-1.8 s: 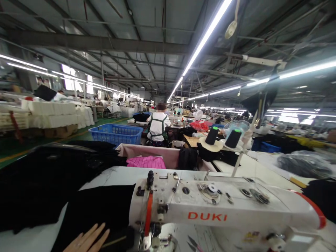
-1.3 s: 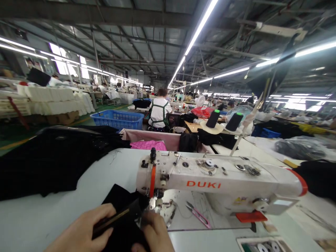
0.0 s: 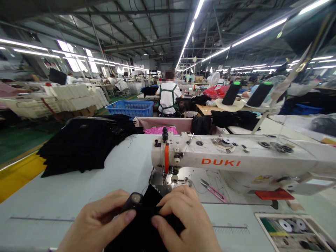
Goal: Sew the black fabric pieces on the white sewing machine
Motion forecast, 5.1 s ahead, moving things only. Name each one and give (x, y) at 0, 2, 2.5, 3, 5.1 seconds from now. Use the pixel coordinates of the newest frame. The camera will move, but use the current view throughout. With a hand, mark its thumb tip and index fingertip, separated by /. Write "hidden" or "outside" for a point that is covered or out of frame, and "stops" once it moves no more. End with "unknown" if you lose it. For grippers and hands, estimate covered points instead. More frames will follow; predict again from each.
black fabric piece with zipper edge and label: (141, 228) (141, 227) (142, 229) (140, 232) (131, 194)
right hand: (160, 216)/(162, 219) (154, 218)/(154, 216) (152, 224)/(157, 223) (155, 228)/(156, 222) (163, 192)/(160, 191)

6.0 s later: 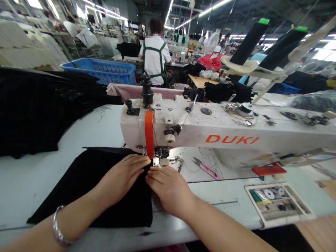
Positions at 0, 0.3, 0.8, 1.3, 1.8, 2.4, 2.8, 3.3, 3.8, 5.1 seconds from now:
black fabric piece with zipper edge and label: (100, 186) (101, 189) (101, 188) (100, 186) (101, 186) (103, 186) (106, 172) (109, 168) stops
left hand: (142, 169)/(150, 163) (145, 169)/(151, 162) (145, 190)/(151, 167) (130, 210)/(145, 192) (121, 209)/(140, 191) (131, 211)/(155, 198) (136, 193)/(156, 183) (136, 204)/(151, 199) (132, 204)/(149, 200) (134, 204)/(150, 202)
right hand: (151, 185)/(144, 179) (153, 186)/(145, 181) (157, 193)/(145, 185) (160, 170)/(163, 169) (149, 221)/(151, 229) (151, 222)/(151, 230) (151, 204)/(152, 212) (153, 206)/(152, 210) stops

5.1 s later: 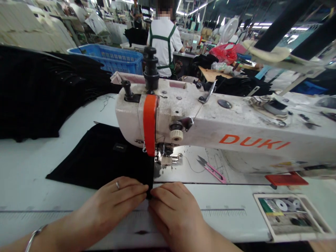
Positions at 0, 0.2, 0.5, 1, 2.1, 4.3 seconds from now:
black fabric piece with zipper edge and label: (106, 158) (106, 154) (109, 144) (111, 132) (84, 183) hidden
left hand: (131, 198)/(148, 198) (133, 192)/(148, 193) (138, 175)/(149, 177) (144, 154)/(152, 157) (129, 162)/(145, 159) unknown
right hand: (152, 204)/(148, 207) (153, 199)/(149, 201) (152, 188)/(148, 183) (156, 172)/(151, 170) (173, 166)/(167, 164) unknown

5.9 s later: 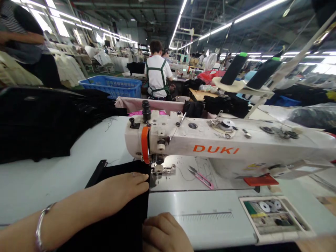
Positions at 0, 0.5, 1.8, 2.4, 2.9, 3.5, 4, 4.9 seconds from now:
black fabric piece with zipper edge and label: (116, 213) (115, 206) (112, 205) (112, 205) (112, 205) (111, 204) (119, 180) (122, 153)
left hand: (130, 187)/(147, 189) (131, 247)/(152, 220) outside outside outside (137, 212)/(152, 193) (128, 222)/(145, 221) (143, 172)/(149, 176)
right hand: (141, 238)/(136, 239) (151, 229)/(144, 238) outside outside outside (142, 245)/outside (146, 224)/(141, 222) (153, 189)/(149, 180)

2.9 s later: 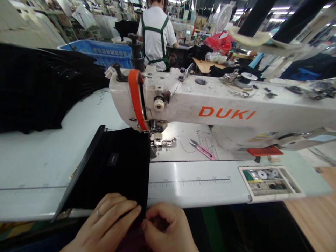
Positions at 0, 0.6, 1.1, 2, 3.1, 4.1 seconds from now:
black fabric piece with zipper edge and label: (113, 174) (110, 172) (117, 151) (117, 125) hidden (112, 183)
left hand: (122, 220)/(140, 212) (138, 179)/(152, 163) (129, 187)/(146, 187) (142, 145)/(148, 148) unknown
right hand: (143, 226)/(143, 228) (143, 204)/(142, 210) (147, 189)/(142, 187) (153, 160)/(149, 152) (164, 146)/(161, 148) (155, 166)/(145, 165)

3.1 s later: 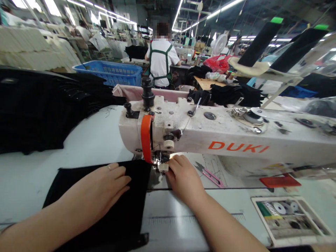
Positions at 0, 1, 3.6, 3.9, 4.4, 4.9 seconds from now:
black fabric piece with zipper edge and label: hidden (110, 217) (104, 214) (103, 211) (107, 215) (104, 203)
right hand: (168, 169)/(165, 171) (158, 194)/(148, 194) (223, 198)/(211, 193) (159, 184)/(159, 189) (148, 200)/(149, 190) (157, 203)/(153, 208)

